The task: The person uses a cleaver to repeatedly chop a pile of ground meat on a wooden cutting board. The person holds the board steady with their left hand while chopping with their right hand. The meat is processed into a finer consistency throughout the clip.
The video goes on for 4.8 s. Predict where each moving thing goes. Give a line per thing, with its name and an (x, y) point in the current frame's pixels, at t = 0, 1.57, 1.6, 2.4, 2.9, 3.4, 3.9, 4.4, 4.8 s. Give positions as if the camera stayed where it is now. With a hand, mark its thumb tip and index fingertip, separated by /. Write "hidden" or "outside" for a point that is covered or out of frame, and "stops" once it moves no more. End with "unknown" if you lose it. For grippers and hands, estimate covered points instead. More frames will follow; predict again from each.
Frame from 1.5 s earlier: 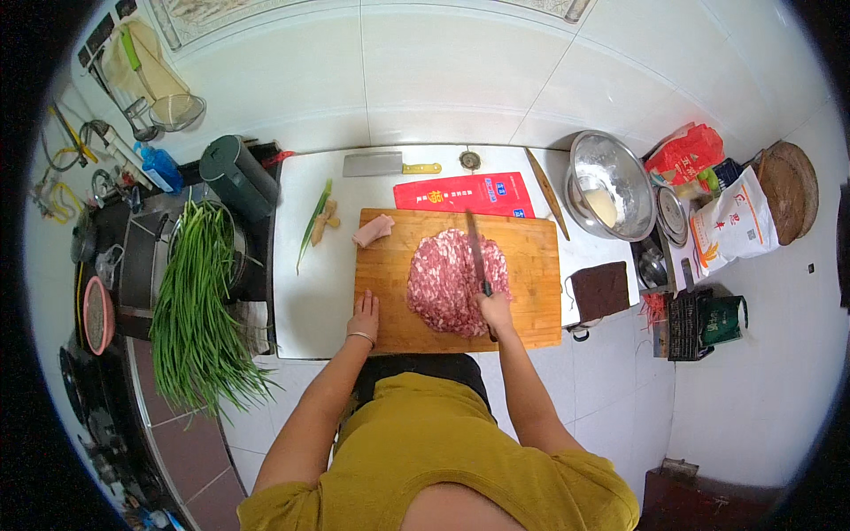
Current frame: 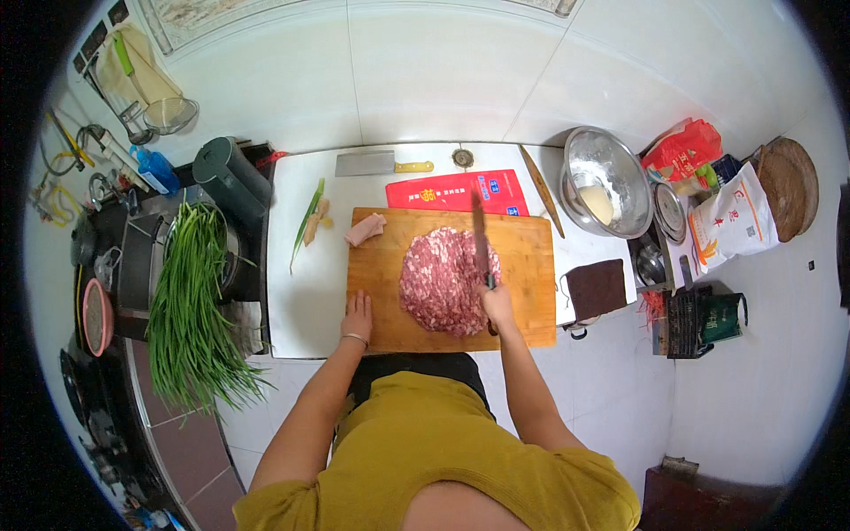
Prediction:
black-handled cleaver: (482, 248) (520, 269) (510, 278) (501, 276) (522, 260) (506, 280) (504, 278) (540, 266) (532, 266)
right hand: (478, 291)/(483, 298) (503, 301)/(503, 309) (501, 302)/(502, 310) (498, 300)/(501, 310) (512, 299)/(515, 309) (501, 306)/(504, 316) (504, 312)/(510, 321) (517, 306)/(520, 316) (509, 308)/(513, 316)

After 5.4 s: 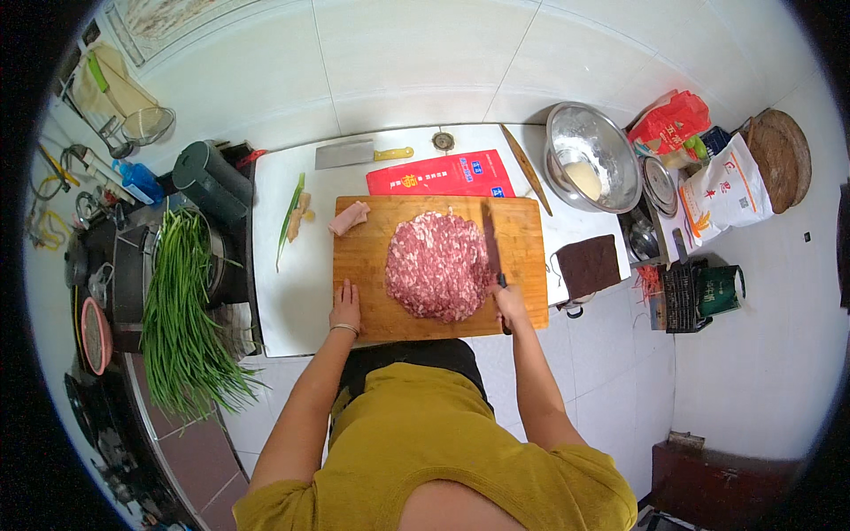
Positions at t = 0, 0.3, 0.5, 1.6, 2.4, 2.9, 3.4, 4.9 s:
black-handled cleaver: (494, 252) (482, 260) (510, 242) (490, 263) (473, 337) (464, 307) (471, 275) (461, 275)
right hand: (489, 291)/(493, 299) (484, 294)/(489, 301) (489, 288)/(492, 296) (473, 306)/(476, 320) (472, 359)/(441, 363) (464, 318)/(431, 318) (465, 295)/(454, 315) (491, 285)/(495, 311)

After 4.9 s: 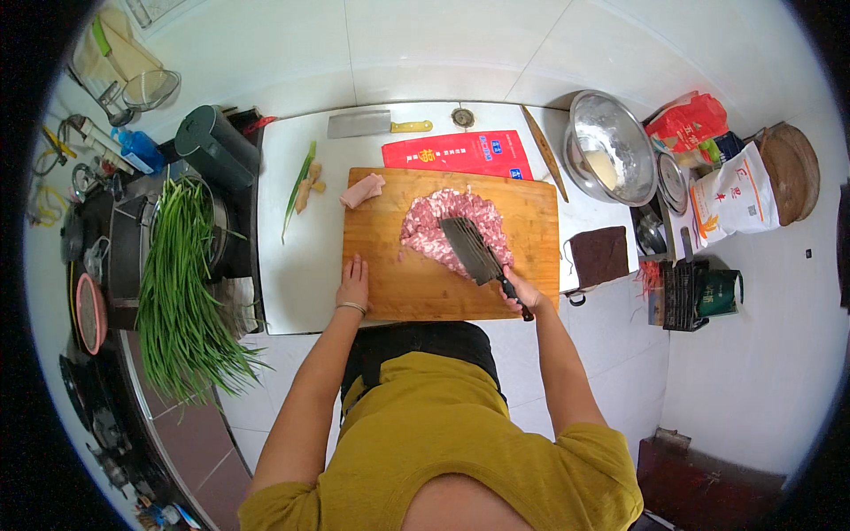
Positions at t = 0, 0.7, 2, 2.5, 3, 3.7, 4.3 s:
black-handled cleaver: (477, 256) (490, 241) (468, 254) (500, 229) (469, 253) (513, 243) (493, 242)
right hand: (507, 269)/(509, 295) (474, 287)/(476, 301) (465, 287)/(468, 298) (478, 276)/(479, 289) (466, 284)/(469, 294) (482, 279)/(482, 289) (483, 289)/(484, 301)

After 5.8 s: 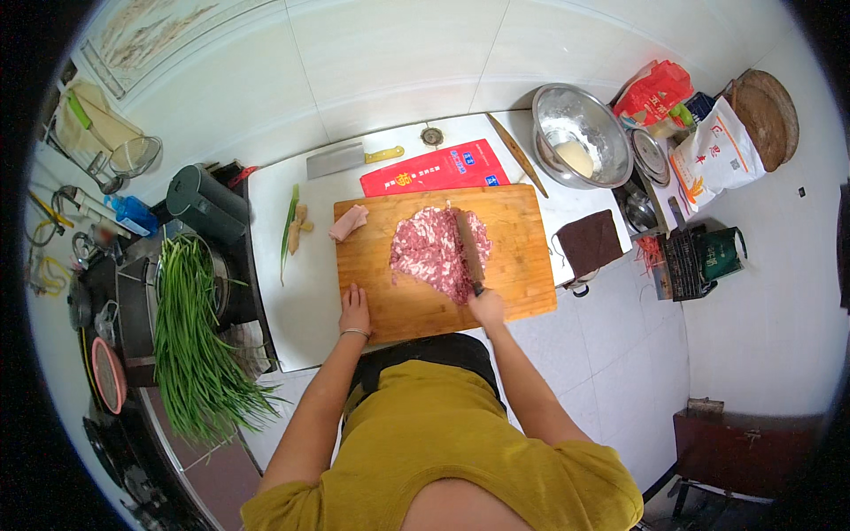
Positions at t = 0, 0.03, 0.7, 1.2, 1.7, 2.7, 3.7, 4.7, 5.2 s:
black-handled cleaver: (471, 256) (467, 260) (489, 264) (503, 237) (468, 271) (474, 236) (451, 253) (447, 273) (454, 257)
right hand: (471, 294)/(479, 298) (468, 296)/(476, 300) (485, 293)/(492, 306) (489, 285)/(494, 297) (467, 306)/(472, 316) (465, 289)/(466, 298) (461, 293)/(466, 302) (456, 306)/(464, 304) (462, 297)/(465, 302)

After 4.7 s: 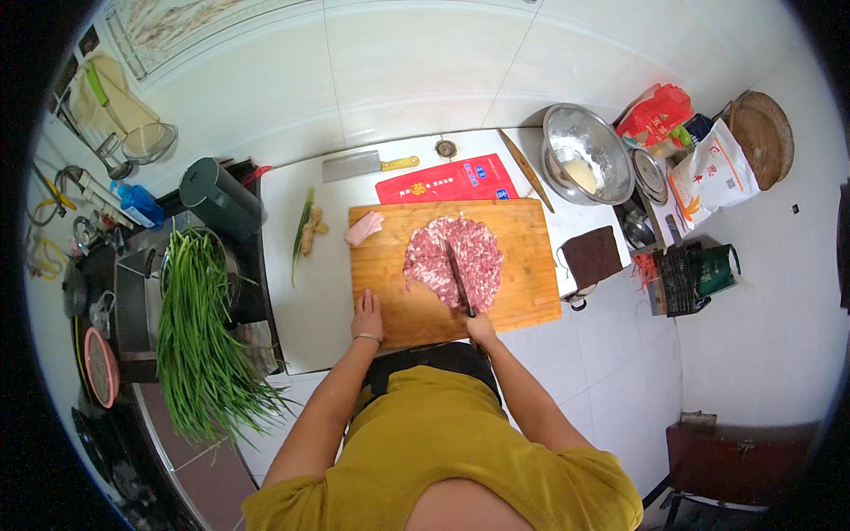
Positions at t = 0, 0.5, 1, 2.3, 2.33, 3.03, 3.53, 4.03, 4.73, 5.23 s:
black-handled cleaver: (458, 281) (466, 265) (484, 255) (444, 275) (446, 270) (446, 277) (439, 259) (447, 259) (458, 256) (433, 285)
right hand: (466, 313)/(474, 312) (474, 304)/(476, 310) (473, 303)/(475, 309) (453, 312)/(457, 318) (455, 309)/(459, 315) (457, 311)/(465, 317) (450, 310)/(457, 316) (444, 313)/(451, 314) (455, 307)/(459, 309) (446, 318)/(454, 320)

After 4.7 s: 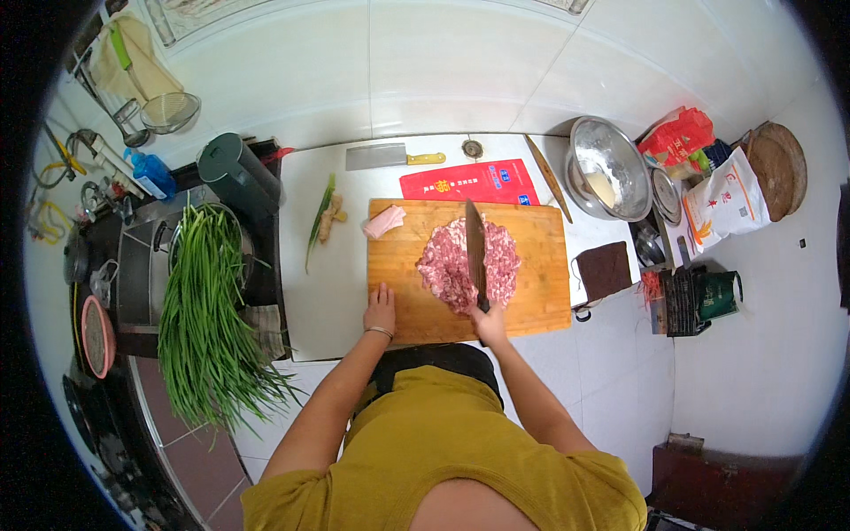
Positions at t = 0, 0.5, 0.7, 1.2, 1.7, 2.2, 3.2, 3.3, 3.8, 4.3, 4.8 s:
black-handled cleaver: (477, 258) (447, 284) (462, 257) (446, 284) (457, 278) (446, 259) (426, 280) (428, 269) (423, 284) (432, 269) (421, 261)
right hand: (469, 308)/(472, 310) (458, 318)/(465, 320) (463, 309)/(470, 310) (461, 318)/(465, 320) (467, 314)/(476, 321) (453, 312)/(462, 318) (448, 317)/(455, 315) (445, 320)/(452, 319) (444, 319)/(453, 316) (446, 312)/(457, 309) (439, 314)/(445, 312)

